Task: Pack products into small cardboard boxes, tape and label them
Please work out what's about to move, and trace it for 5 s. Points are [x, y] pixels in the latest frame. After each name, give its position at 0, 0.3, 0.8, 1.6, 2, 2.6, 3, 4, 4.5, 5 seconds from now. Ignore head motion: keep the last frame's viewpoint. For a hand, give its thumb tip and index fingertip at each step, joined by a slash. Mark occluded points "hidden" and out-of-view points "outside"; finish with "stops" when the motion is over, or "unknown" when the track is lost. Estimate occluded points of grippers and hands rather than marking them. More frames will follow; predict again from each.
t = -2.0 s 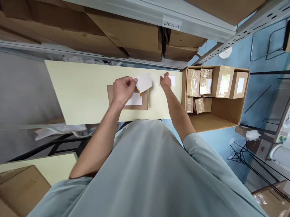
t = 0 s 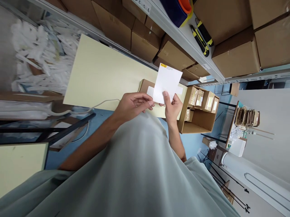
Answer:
white shipping label with yellow corner: [167, 84] [155, 89] [146, 94] [141, 91] [136, 90] [147, 93] [161, 97] [170, 104] [174, 100] [166, 102]
left hand: [157, 103]/[152, 104] [155, 101]/[150, 102] [150, 103]/[148, 105] [40, 41]/[55, 49] [55, 10]/outside [146, 94]/[141, 96] [154, 102]/[147, 103] [160, 102]/[158, 102] [159, 101]/[155, 101] [155, 97]/[150, 97]
right hand: [164, 91]/[158, 94] [156, 92]/[159, 90] [148, 101]/[148, 104] [157, 98]/[158, 103] [152, 96]/[153, 101] [143, 106]/[143, 108] [161, 106]/[157, 107] [166, 106]/[164, 106] [175, 101]/[171, 100] [170, 100]/[168, 102]

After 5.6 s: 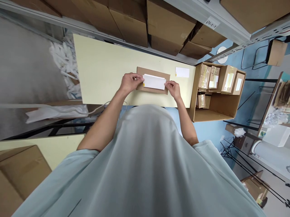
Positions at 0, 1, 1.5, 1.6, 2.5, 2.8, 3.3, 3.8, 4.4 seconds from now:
left hand: [143, 80]/[142, 80] [143, 81]/[142, 81] [148, 86]/[144, 80] [148, 86]/[144, 80] [153, 85]/[150, 74] [155, 85]/[152, 73] [154, 85]/[153, 74] [153, 85]/[150, 74] [153, 87]/[149, 74]
right hand: [162, 82]/[164, 85] [162, 81]/[163, 85] [160, 85]/[163, 84] [160, 85]/[163, 84] [154, 85]/[156, 77] [158, 83]/[161, 76] [154, 86]/[154, 78] [159, 86]/[160, 79] [157, 87]/[158, 79]

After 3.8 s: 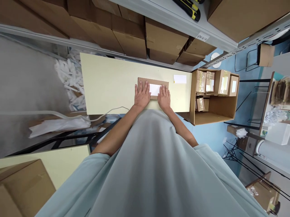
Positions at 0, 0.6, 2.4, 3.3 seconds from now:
right hand: [159, 93]/[160, 87] [157, 94]/[158, 86] [149, 93]/[153, 85] [164, 103]/[166, 99]

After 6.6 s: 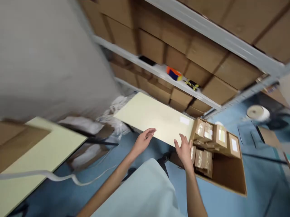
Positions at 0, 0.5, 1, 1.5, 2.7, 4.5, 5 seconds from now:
left hand: [155, 132]/[156, 130] outside unknown
right hand: [175, 140]/[178, 135] [7, 204]/[26, 182] unknown

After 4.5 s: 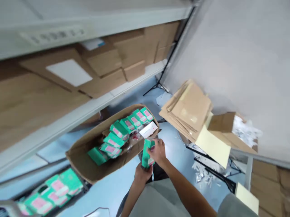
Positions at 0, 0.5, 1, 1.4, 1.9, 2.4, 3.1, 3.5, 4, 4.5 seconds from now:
green and pink product box: [148, 153] [220, 177] outside outside outside outside [275, 207] [266, 178] [233, 130] [209, 107]
right hand: [149, 149]/[151, 141] [241, 191]/[247, 190] outside outside outside outside outside outside/[284, 174] [262, 122]/[249, 119] [213, 96]/[214, 98]

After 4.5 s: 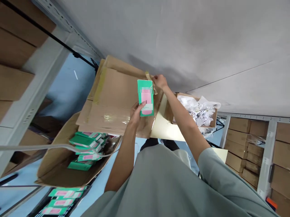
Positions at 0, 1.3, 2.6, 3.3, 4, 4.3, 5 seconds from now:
green and pink product box: [145, 98] [198, 110] [248, 198] [248, 213] [246, 216] [250, 213] [254, 208]
strip of yellowish tape: [150, 81] [221, 122] hidden hidden hidden hidden hidden
left hand: [146, 102]/[145, 102] [197, 119]/[191, 114] [246, 197]/[238, 186] [247, 214]/[238, 201] outside/[238, 208] [243, 215]/[241, 202] [251, 211]/[246, 196]
right hand: [152, 78]/[153, 80] [240, 122]/[234, 123] [259, 203]/[254, 196] outside/[254, 215] outside/[247, 214] outside/[253, 216] [264, 215]/[260, 214]

